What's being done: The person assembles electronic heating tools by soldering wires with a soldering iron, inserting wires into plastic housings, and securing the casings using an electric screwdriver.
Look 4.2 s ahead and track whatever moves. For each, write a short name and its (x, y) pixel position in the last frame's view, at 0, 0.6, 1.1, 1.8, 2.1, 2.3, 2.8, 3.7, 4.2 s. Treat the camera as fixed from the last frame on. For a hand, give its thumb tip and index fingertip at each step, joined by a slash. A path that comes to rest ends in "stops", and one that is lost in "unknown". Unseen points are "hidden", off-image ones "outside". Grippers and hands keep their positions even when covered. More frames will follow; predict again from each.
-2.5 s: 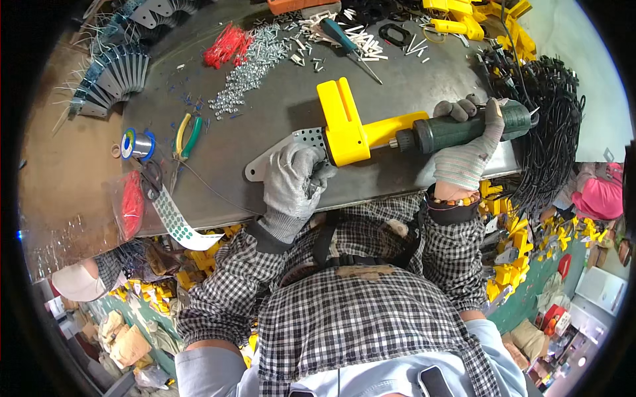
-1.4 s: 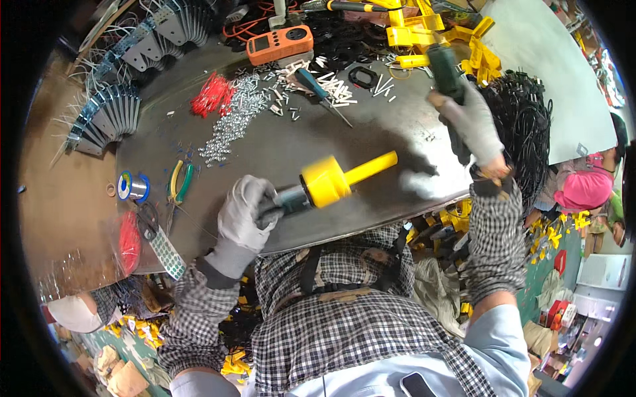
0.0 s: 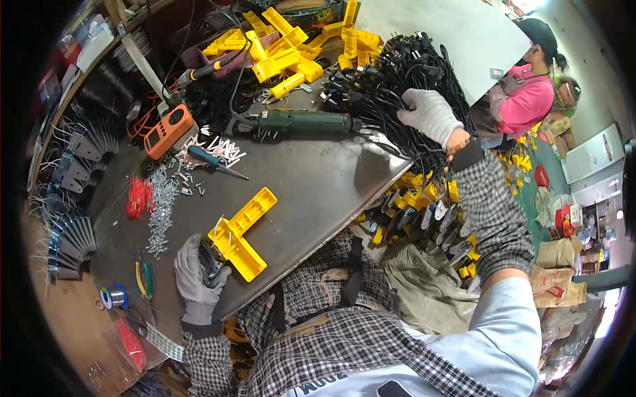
black power cord: hidden (374, 98) (310, 179) (314, 185) (298, 191) (318, 181) (321, 173) (313, 180) (313, 182)
left hand: (232, 270)/(195, 236) (231, 264)/(198, 234) (356, 260)/(363, 241) (340, 263)/(361, 254) (264, 270)/(274, 276) (191, 206)/(192, 208) (159, 187)/(158, 181) (220, 241)/(218, 233) (242, 253)/(234, 243)
right hand: (401, 112)/(406, 103) (376, 98)/(377, 90) (296, 140)/(286, 139) (311, 125)/(306, 119) (288, 190)/(268, 167) (291, 249)/(273, 238) (275, 226)/(278, 220) (265, 222)/(272, 216) (267, 249)/(266, 238)

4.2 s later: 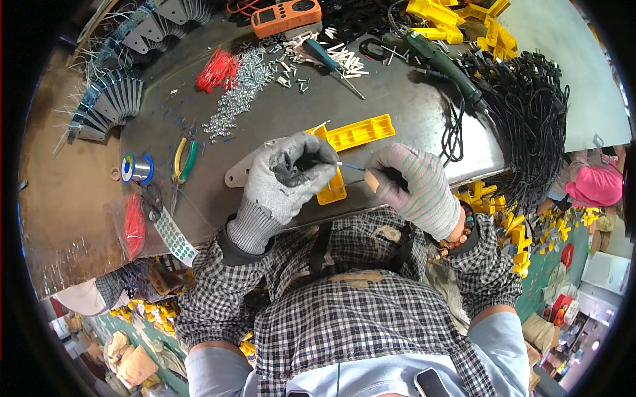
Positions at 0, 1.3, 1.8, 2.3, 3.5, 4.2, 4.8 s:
black power cord: (452, 137) (455, 103) (458, 106) (462, 104) (464, 139) (452, 131) (452, 129)
white insulating sleeve: (338, 164) (376, 102) (381, 105) (377, 117) hidden hidden hidden
white insulating sleeve: hidden (324, 116) (338, 126) (341, 133) hidden hidden hidden
left hand: (335, 172)/(330, 158) (311, 121)/(318, 111) (332, 131)/(333, 118) (330, 136)/(329, 123) (331, 145)/(325, 109) (316, 165)/(317, 134) (280, 244)/(286, 230)
right hand: (366, 180)/(372, 169) (384, 123)/(382, 126) (387, 125)/(391, 128) (392, 130)/(394, 131) (364, 155)/(367, 146) (372, 163)/(366, 150) (380, 160)/(378, 149)

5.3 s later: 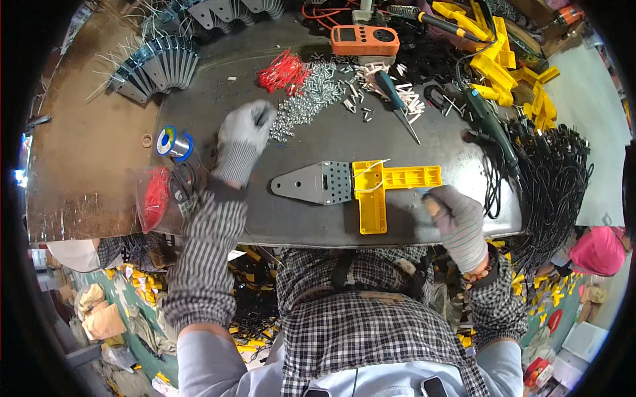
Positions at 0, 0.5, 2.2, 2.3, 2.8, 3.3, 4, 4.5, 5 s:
black power cord: (493, 189) (489, 182) (476, 181) (475, 181) (476, 180) (471, 187) (469, 184) stops
short red wire: hidden (267, 88) (339, 164) (339, 165) (351, 160) (354, 156) (353, 152) (357, 154) (360, 152)
left hand: (274, 116)/(269, 116) (260, 104)/(257, 99) (356, 167)/(352, 154) (357, 169)/(354, 155) (365, 168)/(365, 163) (371, 171)/(369, 167) (368, 171)/(367, 169) (364, 174)/(365, 166) (361, 171)/(365, 165)
right hand: (429, 201)/(429, 197) (417, 185)/(417, 173) (389, 175)/(388, 164) (389, 177)/(387, 165) (408, 186)/(412, 176) (381, 176)/(381, 159) (392, 180)/(389, 166) (381, 184)/(375, 166) (378, 185)/(374, 169)

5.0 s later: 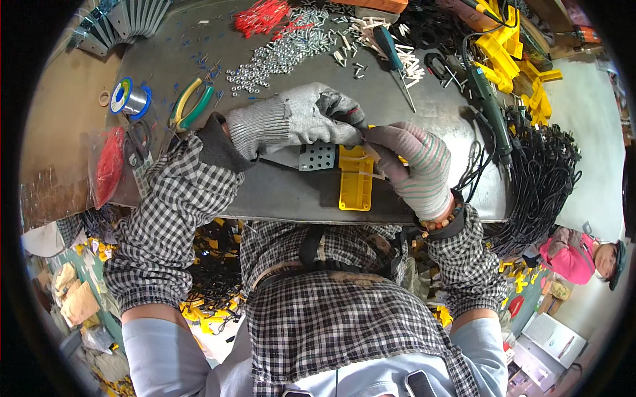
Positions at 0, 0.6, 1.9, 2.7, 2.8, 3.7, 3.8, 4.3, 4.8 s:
black power cord: (474, 167) (481, 169) (484, 171) (470, 177) (468, 178) (463, 174) stops
short red wire: (351, 112) hidden (343, 128) (318, 122) (318, 122) (310, 148) (309, 151) hidden hidden
left hand: (351, 135)/(355, 128) (354, 133)/(357, 121) (360, 131)/(367, 115) (299, 145)/(306, 129) (307, 148)/(311, 135) (309, 159)/(317, 145) (311, 159)/(314, 148) (313, 161)/(311, 149) (302, 167)/(319, 123)
right hand: (371, 154)/(369, 135) (379, 138)/(373, 134) (382, 138)/(381, 127) (341, 166)/(343, 153) (343, 177)/(344, 165) (344, 165)/(342, 147) (349, 161)/(348, 141) (335, 161)/(332, 140) (325, 175)/(321, 156)

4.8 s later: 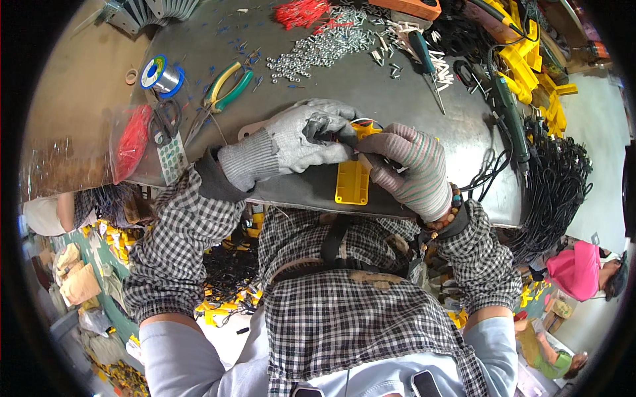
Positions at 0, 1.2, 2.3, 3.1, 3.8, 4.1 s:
black power cord: (488, 173) (493, 171) (460, 200) stops
black and yellow soldering iron: hidden hidden (499, 9) (468, 107) (453, 108) (451, 106)
strand of solder wire: (221, 133) (221, 133) (226, 146) (365, 146) (367, 144) (321, 162)
left hand: (340, 156)/(359, 116) (343, 137)/(350, 129) (267, 206)/(274, 195) (362, 131)/(363, 124) (365, 133)/(363, 124) (337, 136)/(340, 125)
right hand: (364, 164)/(362, 145) (369, 150)/(375, 130) (375, 142)/(381, 127) (512, 75)/(497, 82) (492, 74)/(477, 84) (490, 71)/(474, 77)

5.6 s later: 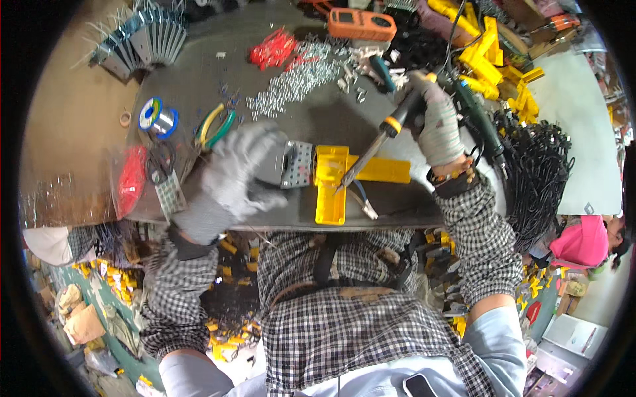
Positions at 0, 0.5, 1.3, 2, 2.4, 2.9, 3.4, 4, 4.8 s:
yellow plastic housing with metal heating plate: (332, 168) (320, 161) (347, 191) (347, 191) (347, 191) (347, 191) (342, 187) stops
black power cord: (417, 208) (417, 208) (462, 179) (474, 172) (471, 174) (470, 176) (469, 173) (418, 208) (463, 177)
white insulating sleeve: (371, 208) (371, 208) (371, 208) (370, 184) (365, 181) (361, 179) (357, 173) (354, 168) hidden
white insulating sleeve: (368, 212) (368, 212) (368, 212) (370, 188) (365, 186) (360, 184) (343, 189) hidden hidden
black and yellow soldering iron: (392, 126) (454, 5) (470, 53) (470, 53) (470, 53) (470, 53) (470, 53) (470, 53) hidden
teal-handled screwdriver: (384, 75) (384, 75) (384, 75) (384, 75) (384, 75) (384, 75) (384, 75) (376, 64) hidden
left hand: (281, 194)/(274, 139) (296, 195)/(282, 146) (327, 178)/(315, 130) (328, 192)/(332, 176) (348, 179)/(349, 165) (342, 176)/(344, 168) (343, 174)/(347, 171) (329, 171)/(345, 155) (338, 167)/(338, 139)
right hand: (420, 80)/(405, 93) (466, 14)/(466, 14) (374, 212)/(379, 192) (390, 184)/(390, 174) (372, 184)/(371, 175) (375, 181)/(378, 170) (376, 191)/(371, 178) (375, 70)/(391, 68) (392, 106)/(371, 114)

